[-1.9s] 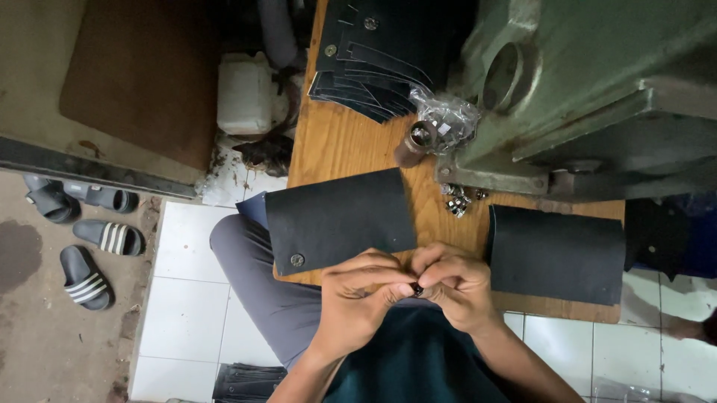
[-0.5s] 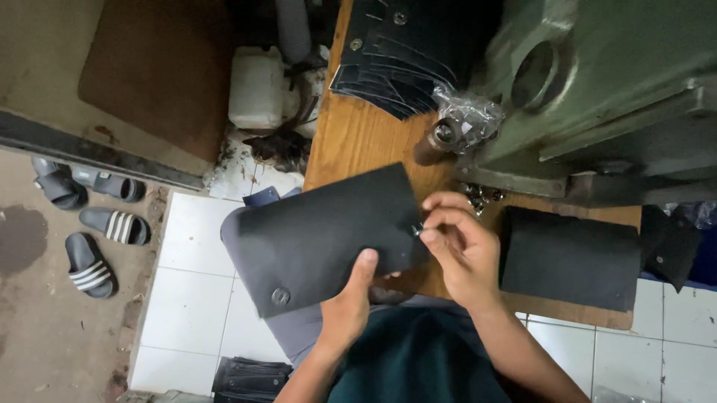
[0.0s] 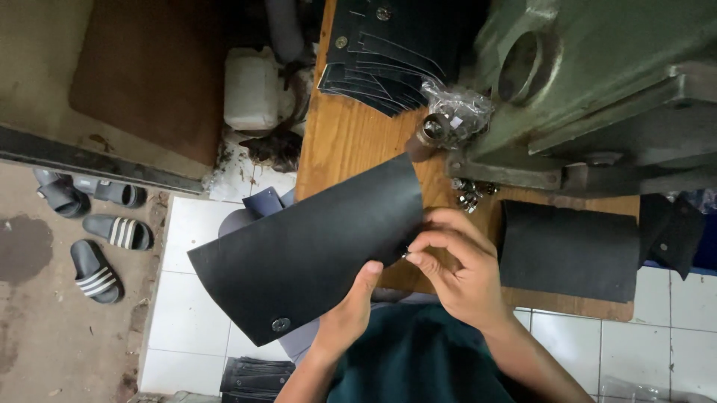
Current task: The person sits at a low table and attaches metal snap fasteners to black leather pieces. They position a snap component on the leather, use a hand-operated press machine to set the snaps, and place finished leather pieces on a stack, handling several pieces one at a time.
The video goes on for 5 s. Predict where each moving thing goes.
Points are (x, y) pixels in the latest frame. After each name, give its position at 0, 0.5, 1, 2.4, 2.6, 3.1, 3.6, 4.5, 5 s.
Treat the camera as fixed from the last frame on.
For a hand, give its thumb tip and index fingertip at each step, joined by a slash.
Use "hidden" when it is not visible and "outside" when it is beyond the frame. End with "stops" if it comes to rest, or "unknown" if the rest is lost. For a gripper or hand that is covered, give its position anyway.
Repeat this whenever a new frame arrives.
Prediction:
black leather piece with blue backing: (308, 253) (317, 264) (311, 243) (347, 254) (348, 258) (369, 246) (350, 270) (357, 259) (374, 256)
short rusty metal tube: (428, 137) (428, 137) (428, 137) (428, 137) (428, 137) (434, 141) (347, 230) (345, 231) (318, 232)
small metal snap fastener: (406, 255) (406, 254) (397, 254) (372, 213) (367, 224) stops
left hand: (373, 263)/(378, 276) (377, 267)/(374, 254) (363, 260)/(359, 251) (293, 271)/(284, 254) (278, 271)/(248, 255) (308, 261)/(305, 241) (328, 259)/(307, 229) (331, 263)/(307, 223) (334, 260)/(280, 212)
right hand: (407, 257)/(413, 250) (409, 258)/(415, 211) (400, 258)/(398, 241) (408, 197)/(419, 177) (421, 161)/(461, 117) (412, 151)/(436, 128) (323, 236)/(333, 225) (315, 238)/(326, 241) (304, 215)/(310, 219)

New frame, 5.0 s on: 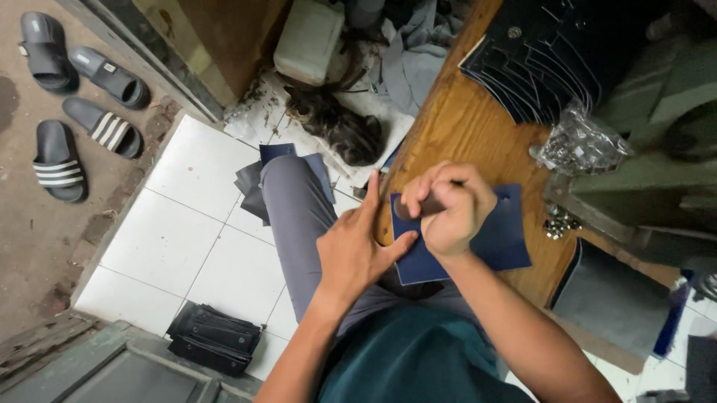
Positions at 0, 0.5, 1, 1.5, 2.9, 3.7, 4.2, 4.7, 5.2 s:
black leather piece with blue backing: (465, 244) (453, 233) (456, 238) (444, 248) (438, 238) (450, 244) (452, 244) (454, 246) (459, 254)
short rusty metal tube: (428, 203) (456, 175) (453, 191) (521, 235) (530, 227) (542, 213) (531, 230) (520, 246) (566, 248)
left hand: (413, 236)/(374, 170) (416, 233)/(358, 169) (418, 234)/(359, 170) (394, 241)/(360, 182) (477, 278)/(473, 182) (475, 280)/(468, 180) (475, 280)/(470, 180) (481, 281)/(470, 182) (478, 234)/(479, 216)
right hand: (439, 180)/(436, 187) (460, 156)/(456, 166) (445, 173)/(436, 184) (558, 221)/(540, 232) (581, 215)/(559, 219) (568, 192)/(543, 199) (522, 202)/(505, 220) (549, 231)/(524, 240) (619, 239)/(602, 240)

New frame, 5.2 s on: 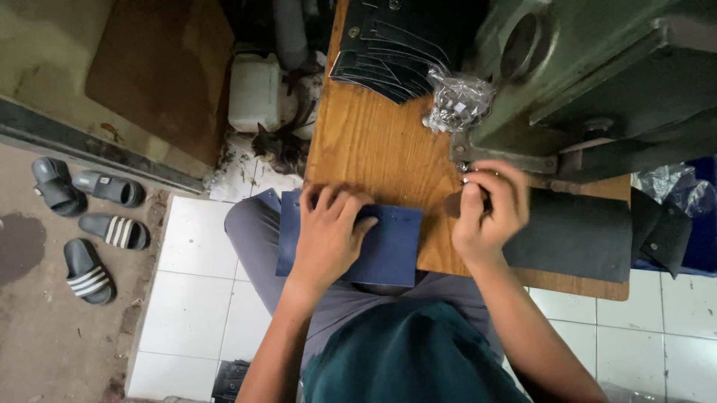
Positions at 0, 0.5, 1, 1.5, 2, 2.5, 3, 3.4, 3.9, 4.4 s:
black leather piece with blue backing: (364, 243) (386, 207) (389, 133) (429, 21) (442, 6) stops
black leather piece with blue backing: (569, 235) (569, 235) (569, 235) (569, 235) (569, 235) (546, 227) (552, 226) (553, 229) (556, 231) (348, 219)
short rusty metal tube: (462, 204) (480, 199) (480, 199) (480, 199) (480, 199) (443, 183) (470, 136) (447, 144) stops
left hand: (380, 219)/(368, 203) (319, 220)/(318, 214) (360, 160)/(354, 125) outside (427, 81)/(416, 45) (455, 201)/(436, 176) (440, 165)/(424, 131) (513, 250)/(517, 222) (498, 246)/(487, 211) (311, 219)/(305, 221)
right hand: (473, 183)/(468, 188) (407, 229)/(415, 209) (407, 280)/(407, 251) (439, 313)/(436, 279) (557, 249)/(567, 239) (588, 238)/(631, 234) (598, 236)/(641, 233) (596, 234)/(652, 226) (631, 255)/(640, 236) (481, 228)/(487, 208)

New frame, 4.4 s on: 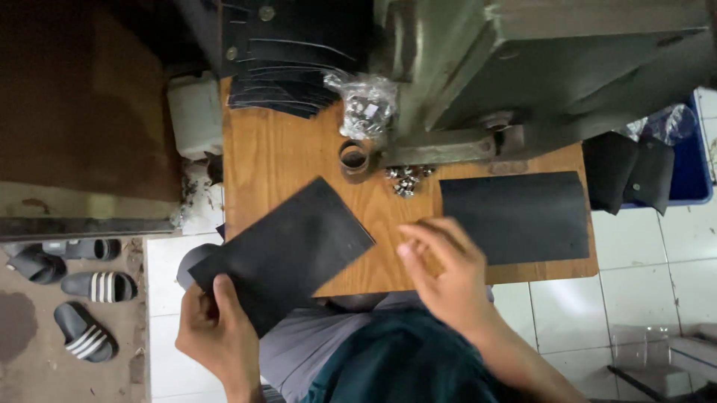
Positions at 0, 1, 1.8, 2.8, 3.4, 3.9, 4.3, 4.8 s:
black leather piece with blue backing: (282, 255) (292, 240) stops
small metal snap fastener: hidden (411, 197) (350, 239) (357, 260) (362, 289) (348, 279) (370, 280) (360, 286)
left hand: (223, 279)/(221, 279) (294, 273)/(291, 264) (351, 247)/(349, 234) (361, 270)/(351, 263) (356, 283)/(353, 289) (349, 282)/(335, 277) (367, 297)/(349, 275) (356, 289)/(346, 283)
right hand: (404, 246)/(404, 224) (414, 214)/(421, 196) (387, 253)/(387, 219) (368, 263)/(362, 253) (364, 300)/(367, 290) (387, 243)/(386, 226) (381, 286)/(373, 269) (368, 295)/(367, 274)

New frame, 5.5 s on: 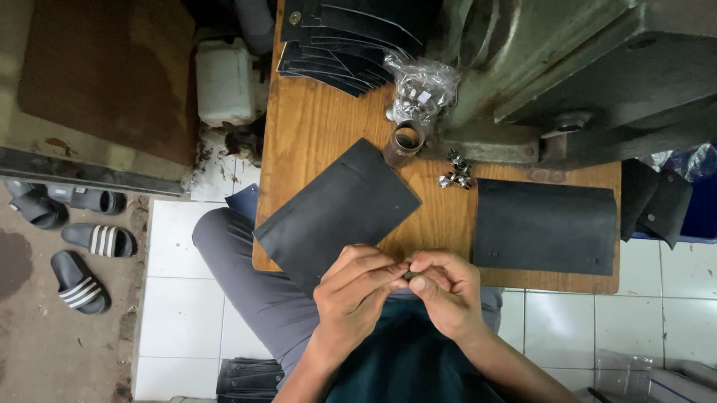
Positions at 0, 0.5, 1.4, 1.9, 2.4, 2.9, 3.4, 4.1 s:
small metal snap fastener: (410, 274) (415, 263) (319, 288) (313, 286) (320, 282) (314, 282) (310, 283) (322, 283)
left hand: (407, 277)/(403, 269) (338, 257)/(333, 240) (312, 297)/(318, 283) (306, 295)/(311, 286) (303, 294)/(310, 291) (302, 291)/(311, 283) (301, 291)/(308, 283) (305, 292)/(306, 290)
right hand: (414, 287)/(414, 268) (424, 274)/(419, 255) (326, 288)/(321, 287) (319, 282)/(317, 284) (325, 277)/(330, 268) (317, 280)/(328, 257) (318, 280)/(324, 269) (328, 279)/(352, 269)

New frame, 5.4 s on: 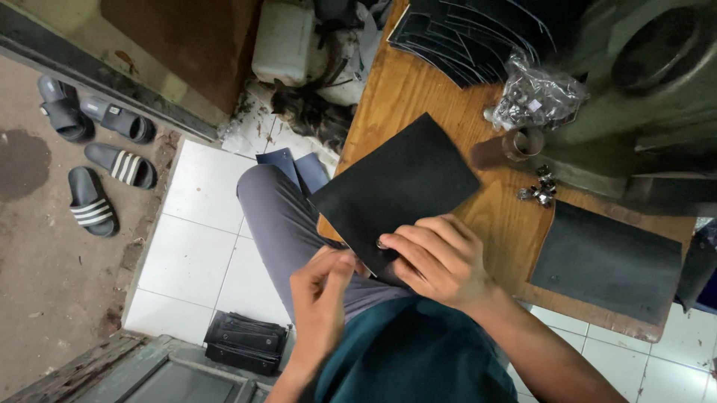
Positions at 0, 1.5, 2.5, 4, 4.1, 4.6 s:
black leather piece with blue backing: (394, 193) (427, 199) (389, 191) (371, 232) (374, 233) (391, 230)
small metal snap fastener: (382, 244) hidden hidden (460, 240) (458, 240) hidden
left hand: (348, 261)/(365, 264) (374, 221)/(384, 236) (297, 243)/(296, 211) (421, 259)/(422, 253) (423, 259)/(423, 244) (427, 263)/(426, 249)
right hand: (396, 247)/(387, 234) (407, 246)/(397, 238) (468, 223)/(468, 210) (460, 249)/(466, 241) (460, 249)/(467, 241) (452, 249)/(488, 197)

